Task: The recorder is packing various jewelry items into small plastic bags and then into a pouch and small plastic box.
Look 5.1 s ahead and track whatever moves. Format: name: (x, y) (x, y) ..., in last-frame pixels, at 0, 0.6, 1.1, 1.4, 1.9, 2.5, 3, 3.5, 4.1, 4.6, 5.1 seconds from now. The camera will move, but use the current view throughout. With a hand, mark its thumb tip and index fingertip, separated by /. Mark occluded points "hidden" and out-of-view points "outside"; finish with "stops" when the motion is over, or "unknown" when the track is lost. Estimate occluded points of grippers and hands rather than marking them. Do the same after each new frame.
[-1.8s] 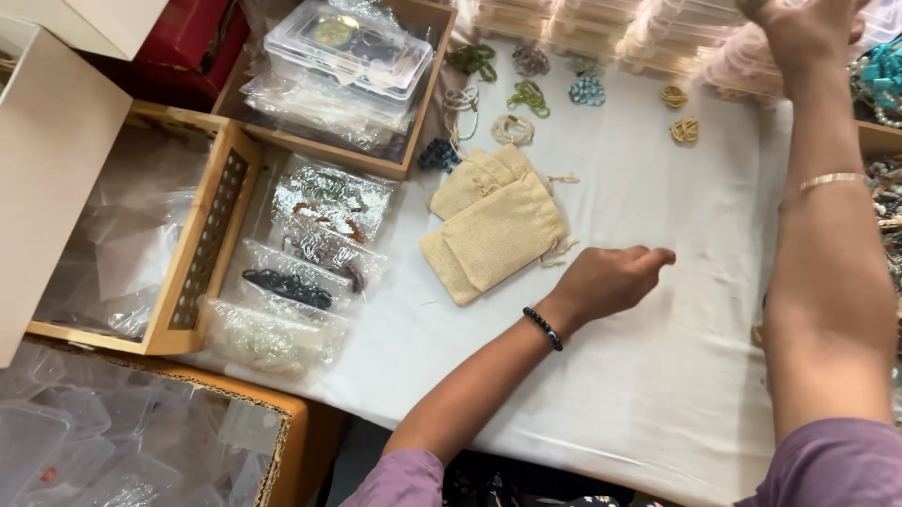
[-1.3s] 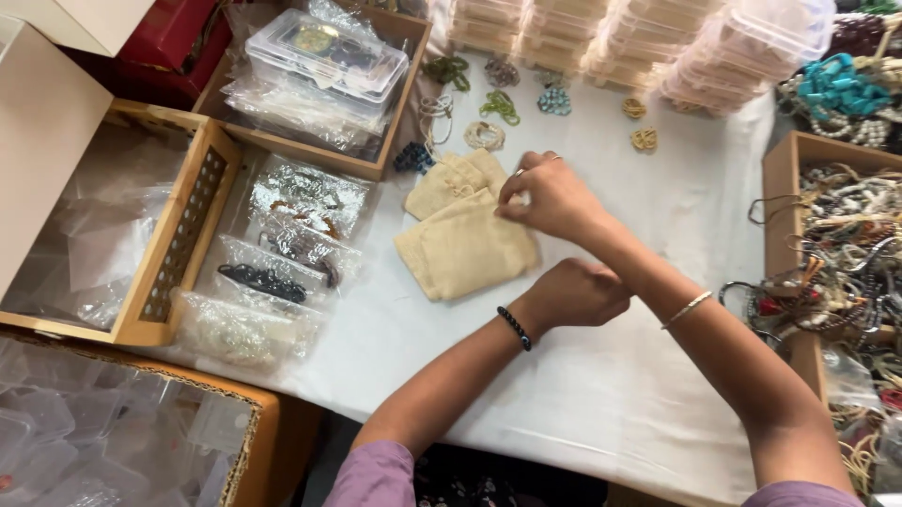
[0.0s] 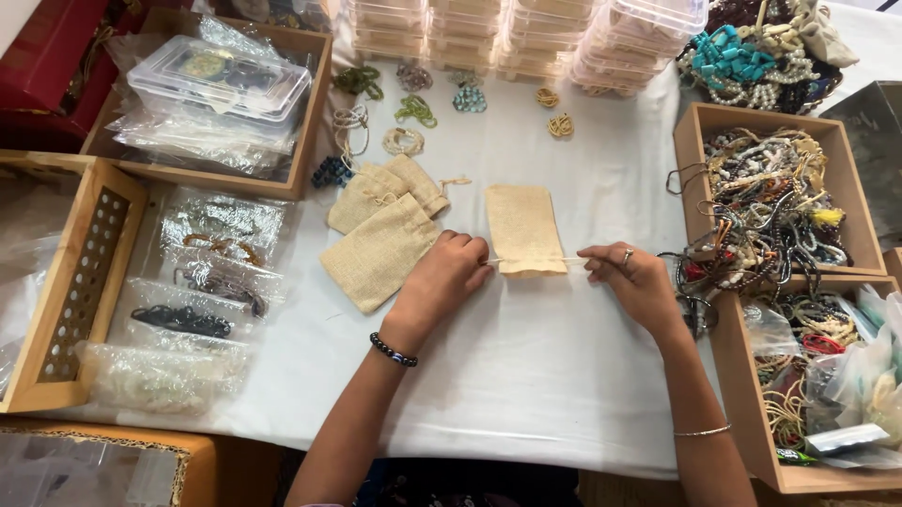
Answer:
large burlap drawstring pouch: (524, 230) (521, 220) (517, 218) (516, 216) (517, 212) (518, 232) (627, 200) (610, 200) (622, 206) stops
large burlap drawstring pouch: (378, 253) (378, 253) (378, 253) (378, 253) (378, 253) (378, 253) (374, 249) (463, 215) (520, 275) (520, 277) (519, 284)
left hand: (485, 269)/(481, 259) (496, 252)/(501, 253) (517, 262)/(523, 244) (513, 266)/(518, 255) (516, 259)/(516, 236) (507, 222)/(503, 203) (438, 252)/(432, 197) (486, 238)/(500, 205) (496, 235)/(499, 213) (496, 236)/(497, 227) (511, 238)/(524, 233)
right hand: (593, 265)/(583, 252) (536, 261)/(534, 245) (533, 282)/(525, 266) (538, 262)/(529, 255) (536, 257)/(534, 238) (520, 262)/(520, 240) (647, 200)/(655, 189) (630, 207)/(616, 187) (563, 253)/(559, 225) (557, 250)/(556, 229) (531, 247)/(534, 221)

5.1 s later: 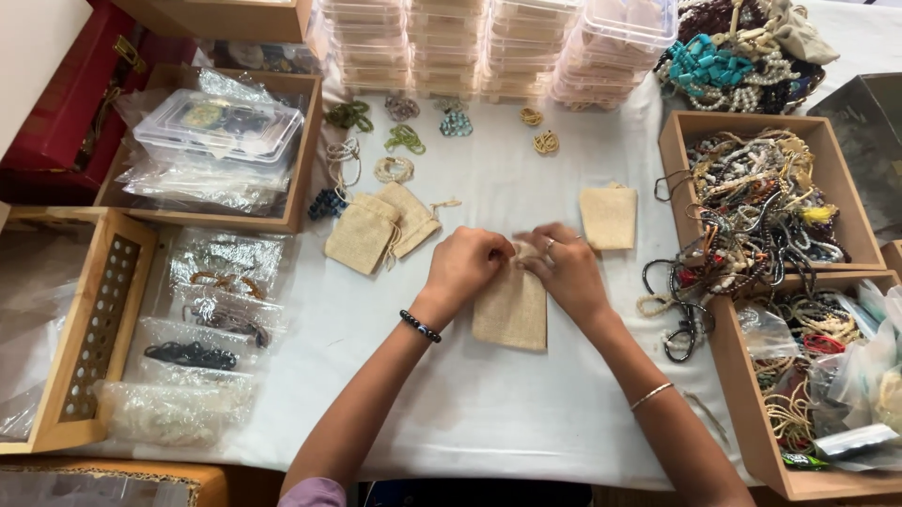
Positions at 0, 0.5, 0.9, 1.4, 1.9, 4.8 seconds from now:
large burlap drawstring pouch: (510, 299) (513, 303) (513, 314) (508, 311) (507, 319) hidden
left hand: (500, 254)/(512, 249) (505, 263)/(514, 248) (501, 289)/(503, 283) (487, 291)/(487, 275) (484, 314)/(490, 290) (370, 293)/(413, 272)
right hand: (522, 261)/(522, 236) (524, 265)/(528, 256) (527, 300)/(526, 286) (532, 300)/(531, 284) (527, 321)/(521, 298) (578, 245)/(580, 247)

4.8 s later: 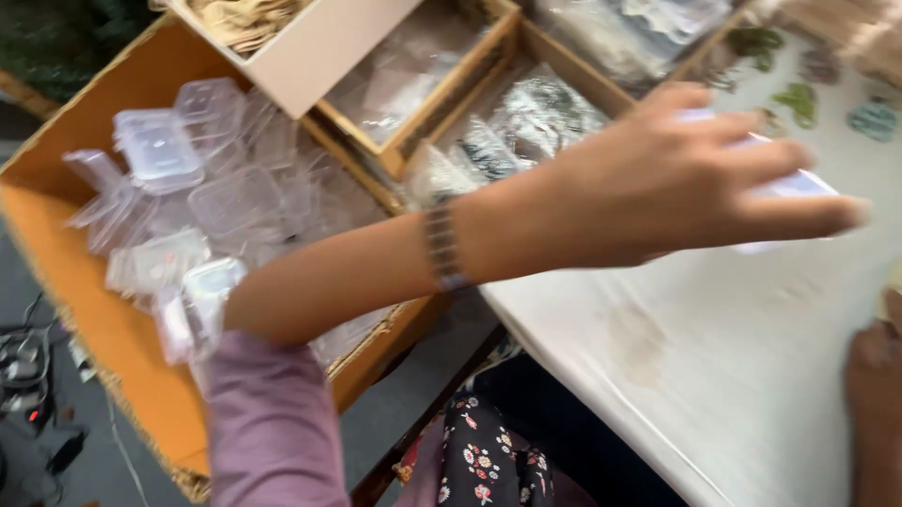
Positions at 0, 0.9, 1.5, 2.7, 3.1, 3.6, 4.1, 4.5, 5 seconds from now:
large burlap drawstring pouch: hidden hidden outside outside outside (815, 270) (822, 284) (822, 283) (832, 272)
small clear plastic hinged box: (768, 183) (841, 283) (868, 274) (853, 276) (845, 275) (848, 279) (842, 285) (840, 282) (843, 278)
left hand: (755, 207)/(858, 209) (723, 323)/(763, 289) (817, 291)/(863, 228) (812, 285)/(845, 222) (807, 303)/(832, 191) (809, 266)/(830, 187) (797, 271)/(841, 226) (799, 266)/(835, 227) (789, 261)/(832, 211)
right hand: (871, 349)/(871, 352) (847, 339)/(874, 324) (841, 330)/(893, 317) (901, 286)/outside outside (806, 305)/(800, 288) outside outside (871, 310)/(884, 300)

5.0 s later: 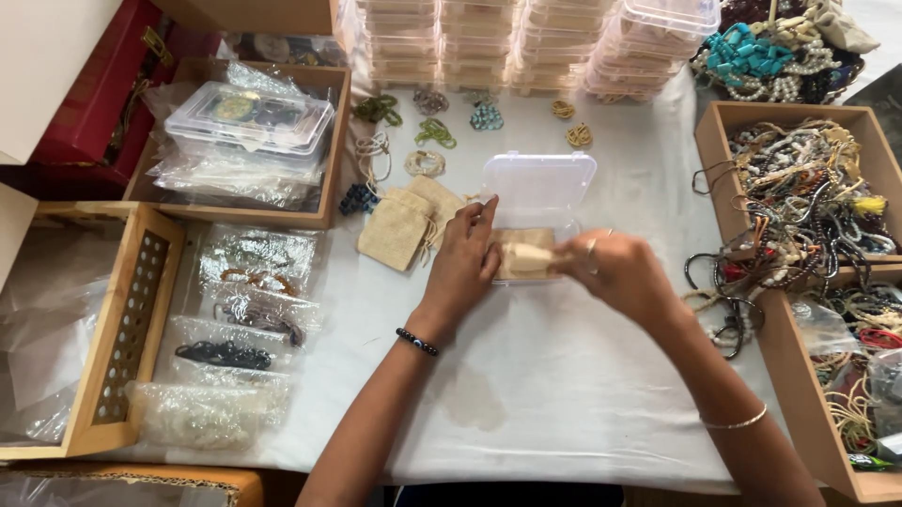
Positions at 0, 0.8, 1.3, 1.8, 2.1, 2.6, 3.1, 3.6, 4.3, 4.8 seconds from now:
large burlap drawstring pouch: (528, 256) (539, 251) (557, 245) (514, 261) (511, 263) hidden hidden hidden hidden hidden
small burlap drawstring pouch: (395, 230) (395, 230) (387, 236) (559, 242) (558, 232) (540, 244) stops
small burlap drawstring pouch: (437, 203) (437, 203) (437, 203) (437, 203) (437, 203) (437, 203) (437, 203) (437, 203) (419, 206) (599, 234)
small clear plastic hinged box: (533, 242) (544, 246) (548, 240) (538, 242) (546, 240) (552, 240) (550, 244) (554, 241) (571, 218) (540, 240)
left hand: (497, 250)/(493, 200) (502, 261)/(520, 241) (514, 257)/(517, 234) (499, 238)/(508, 217) (488, 243)/(508, 204) (523, 258)/(524, 225) (528, 271)/(527, 232) (531, 266)/(527, 230) (534, 266)/(528, 241) (514, 245)/(522, 215)
right hand: (559, 261)/(560, 249) (567, 263)/(557, 244) (404, 219)/(418, 198) (578, 231)/(573, 211) (581, 219)/(590, 201) (565, 243)/(575, 217) (572, 267)/(562, 250) (546, 286)/(565, 288) (445, 208)/(436, 188) (600, 204)/(602, 187)

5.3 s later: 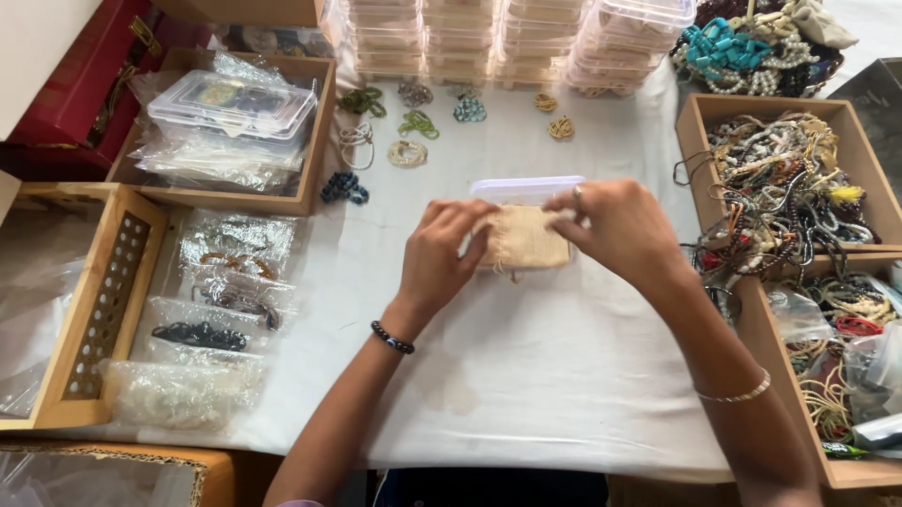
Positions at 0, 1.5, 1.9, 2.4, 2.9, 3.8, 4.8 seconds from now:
left hand: (476, 219)/(479, 200) (519, 261)/(511, 228) (497, 234)/(491, 210) (492, 275)/(497, 247) (489, 269)/(501, 248) (494, 272)/(497, 247) (489, 276)/(503, 257)
right hand: (549, 215)/(545, 200) (551, 219)/(546, 194) (566, 252)/(556, 222) (562, 269)/(547, 254) (562, 264)/(551, 254) (526, 293)/(525, 260) (573, 269)/(558, 264)

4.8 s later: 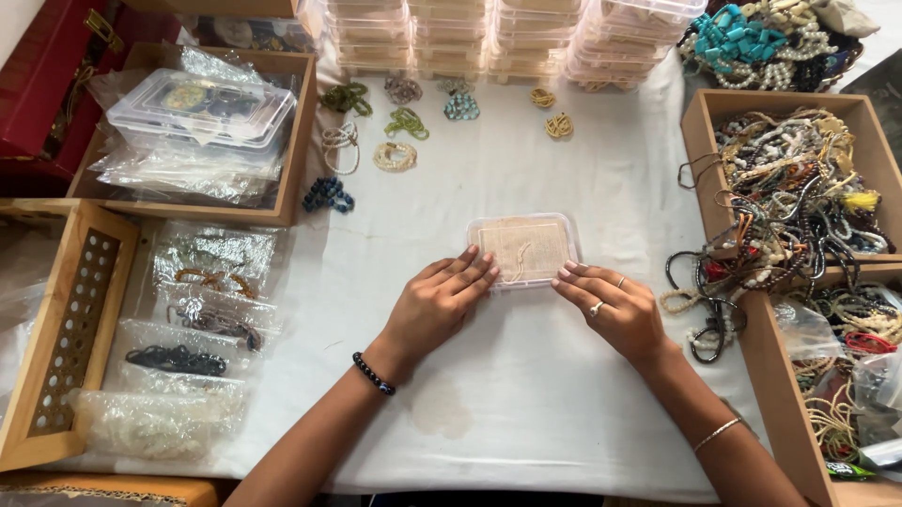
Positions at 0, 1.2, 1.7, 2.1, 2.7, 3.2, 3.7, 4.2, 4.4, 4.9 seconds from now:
small burlap drawstring pouch: (521, 251) (521, 251) (521, 251) (521, 251) (521, 251) (521, 251) (554, 215) outside outside outside
small clear plastic hinged box: (523, 252) (522, 258) (522, 257) (522, 258) (522, 256) (522, 257) (554, 215) outside outside outside
left hand: (482, 292)/(498, 273) (497, 308)/(492, 275) (497, 319)/(496, 280) (497, 299)/(493, 281) (500, 299)/(493, 281) (499, 299)/(490, 284) (498, 286)/(469, 234) (489, 277)/(490, 250) (490, 277)/(495, 257) (493, 282)/(499, 266)
right hand: (572, 285)/(556, 280) (558, 301)/(558, 267) (558, 302)/(558, 271) (555, 298)/(558, 271) (554, 298)/(558, 270) (554, 299)/(558, 273) (584, 259)/(594, 237) outside outside (708, 4)/outside

